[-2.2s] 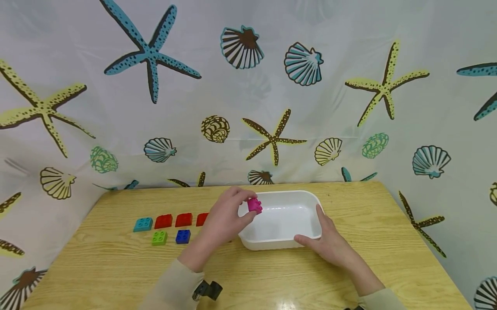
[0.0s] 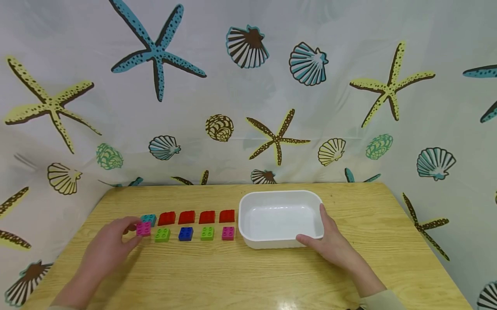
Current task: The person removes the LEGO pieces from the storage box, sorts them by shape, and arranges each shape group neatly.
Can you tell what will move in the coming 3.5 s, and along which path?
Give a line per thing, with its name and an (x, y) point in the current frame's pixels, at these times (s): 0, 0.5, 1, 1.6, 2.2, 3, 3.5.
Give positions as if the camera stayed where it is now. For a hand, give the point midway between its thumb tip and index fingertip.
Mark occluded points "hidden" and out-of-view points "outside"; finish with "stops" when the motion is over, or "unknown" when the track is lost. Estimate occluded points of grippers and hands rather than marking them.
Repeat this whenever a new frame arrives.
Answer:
left hand: (141, 222) (137, 228) (138, 229) (137, 227) (171, 216) (231, 217) (233, 220)

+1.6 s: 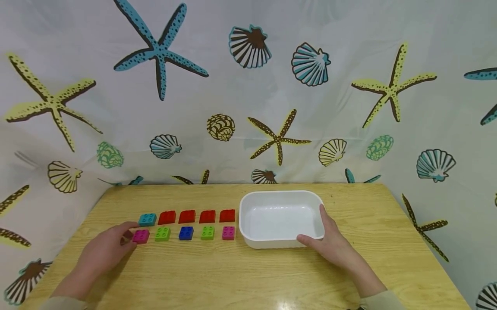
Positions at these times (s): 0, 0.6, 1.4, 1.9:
left hand: (137, 226) (171, 215) (232, 216) (234, 220)

